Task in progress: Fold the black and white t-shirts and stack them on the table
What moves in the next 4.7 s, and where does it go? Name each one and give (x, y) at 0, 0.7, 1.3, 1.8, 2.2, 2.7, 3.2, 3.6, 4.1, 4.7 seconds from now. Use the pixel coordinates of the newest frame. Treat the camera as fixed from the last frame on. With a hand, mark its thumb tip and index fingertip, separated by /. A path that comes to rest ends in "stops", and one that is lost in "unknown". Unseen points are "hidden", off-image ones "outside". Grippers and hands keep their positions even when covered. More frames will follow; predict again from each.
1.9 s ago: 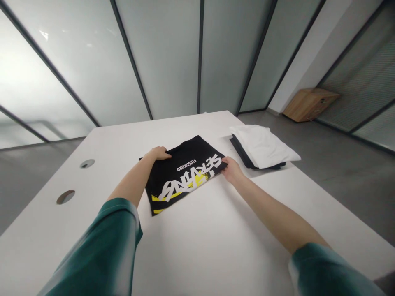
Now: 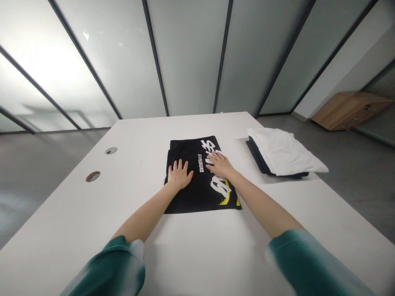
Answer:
black t-shirt with white and yellow print: (198, 173) (197, 173) (198, 172) (198, 171) (198, 168) (196, 123) (195, 168) stops
left hand: (192, 171)/(186, 161) (177, 166)/(172, 160) (177, 161)/(175, 156) (176, 164)/(177, 157) (174, 162)/(177, 159) (170, 119)/(170, 116) (174, 188)/(175, 185) (172, 170)/(170, 161) (168, 172)/(169, 167) (186, 183)/(179, 170)
right hand: (206, 165)/(207, 156) (222, 163)/(222, 160) (223, 159)/(221, 157) (224, 162)/(220, 156) (227, 156)/(222, 153) (229, 117)/(225, 116) (228, 182)/(225, 183) (220, 164)/(220, 160) (223, 163)/(220, 162) (216, 178)/(219, 168)

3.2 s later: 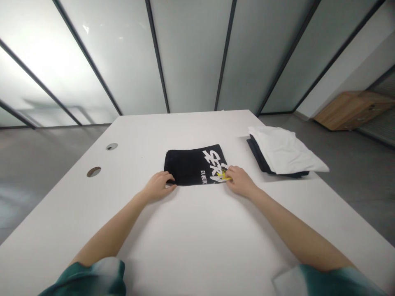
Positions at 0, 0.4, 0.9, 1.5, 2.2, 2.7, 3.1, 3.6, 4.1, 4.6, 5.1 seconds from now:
black t-shirt with white and yellow print: (196, 166) (197, 167) (196, 168) (196, 169) (195, 170) (195, 169) (196, 172) (195, 173) (204, 175) (233, 171) (285, 130)
left hand: (175, 185)/(175, 182) (172, 167)/(171, 159) (168, 170)/(169, 165) (186, 180)/(180, 167) (176, 173)/(174, 163) (173, 169)/(172, 163) (165, 163)/(165, 162) (150, 160)/(152, 162) (153, 161)/(155, 162) stops
right hand: (228, 180)/(225, 181) (221, 162)/(221, 158) (223, 161)/(221, 160) (216, 177)/(219, 166) (225, 170)/(223, 165) (224, 172)/(220, 164) (223, 174)/(223, 175) (204, 158)/(206, 156) (209, 159)/(210, 157) (240, 156)/(243, 152) (313, 101)/(316, 98)

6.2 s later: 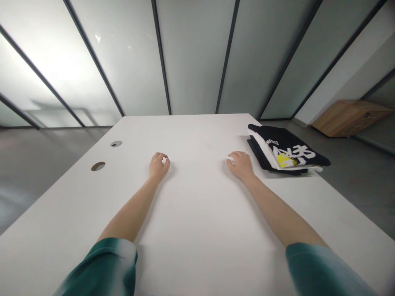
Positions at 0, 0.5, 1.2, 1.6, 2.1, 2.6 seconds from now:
left hand: (167, 159)/(168, 159) (181, 169)/(175, 159) stops
right hand: (229, 159)/(228, 155) (221, 166)/(223, 158) (217, 170)/(220, 160) stops

